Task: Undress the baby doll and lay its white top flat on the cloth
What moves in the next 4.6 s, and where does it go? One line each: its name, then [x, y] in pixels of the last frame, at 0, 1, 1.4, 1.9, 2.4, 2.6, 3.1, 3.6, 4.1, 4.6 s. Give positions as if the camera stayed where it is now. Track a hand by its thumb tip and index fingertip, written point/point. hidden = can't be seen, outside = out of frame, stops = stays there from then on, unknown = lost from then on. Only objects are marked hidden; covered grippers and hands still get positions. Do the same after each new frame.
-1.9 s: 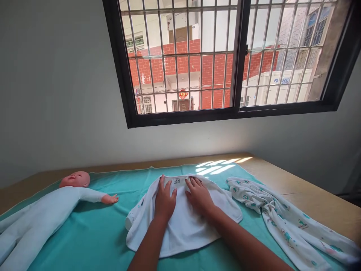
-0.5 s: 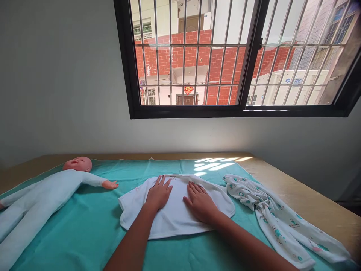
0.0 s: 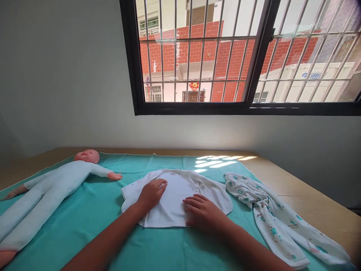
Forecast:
left hand: [164, 186]/[166, 185] [140, 218]/[142, 226] [144, 220]/[143, 226] [160, 194]/[164, 191] [166, 181]/[162, 175] [164, 179]/[162, 175] [161, 190]/[160, 182] [177, 182]/[174, 174] [186, 183]/[186, 177] [181, 181]/[182, 174]
right hand: [187, 221]/[184, 210] [184, 222]/[188, 225] [183, 224]/[189, 228] [187, 209]/[186, 210] [174, 257]/[165, 221] [173, 257]/[164, 220] [173, 258]/[162, 229] stops

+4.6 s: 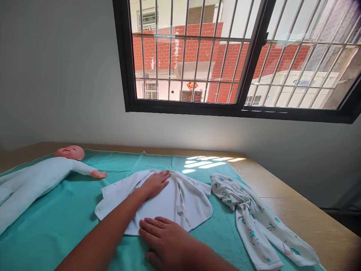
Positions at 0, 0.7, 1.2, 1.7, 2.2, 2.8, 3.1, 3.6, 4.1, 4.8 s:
white baby top: [159, 202] [158, 201] [158, 201] [152, 200] [149, 200] [148, 200] [151, 199] [147, 200] [150, 203] [143, 204]
left hand: [168, 181]/[170, 174] [161, 188]/[162, 180] [132, 226]/[141, 207] [111, 234]/[124, 224] [107, 226]/[115, 225] [110, 234]/[109, 239] [112, 235]/[109, 242] [112, 235]/[106, 244] [113, 234]/[106, 243] [109, 238]/[103, 249]
right hand: [145, 262]/[137, 232] [146, 260]/[137, 234] [148, 255]/[135, 236] [148, 252]/[140, 224] [126, 222]/[127, 203] [112, 248]/[106, 232] [126, 216]/[128, 196] [113, 240]/[113, 216] [124, 211]/[132, 191] [173, 208]/[172, 202]

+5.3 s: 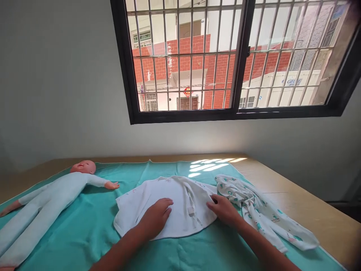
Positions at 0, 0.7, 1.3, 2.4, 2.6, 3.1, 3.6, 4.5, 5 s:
left hand: [168, 208]/[174, 203] [188, 197]/[190, 197] [187, 200]/[189, 197] [199, 228]/[205, 216] [210, 241]/[211, 242] [201, 221]/[199, 231] [157, 187]/[159, 191] [170, 192]/[171, 187] [168, 193]/[171, 187]
right hand: [208, 201]/[211, 207] [210, 190]/[204, 191] [209, 185]/[206, 187] [185, 201]/[182, 188] [195, 202]/[185, 188] [193, 199]/[198, 202] [198, 196]/[200, 199] [191, 185]/[190, 187] [179, 190]/[174, 185]

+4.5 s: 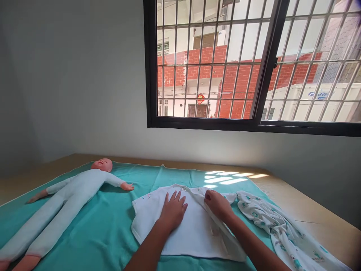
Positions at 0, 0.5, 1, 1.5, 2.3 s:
left hand: [186, 204]/[186, 197] [185, 204]/[186, 197] [176, 198]/[180, 192] [175, 198]/[180, 193] [166, 196]/[172, 194]
right hand: [209, 199]/[208, 201] [196, 202]/[191, 196] [185, 195]/[181, 191] [189, 183]/[185, 183] [169, 201]/[168, 191]

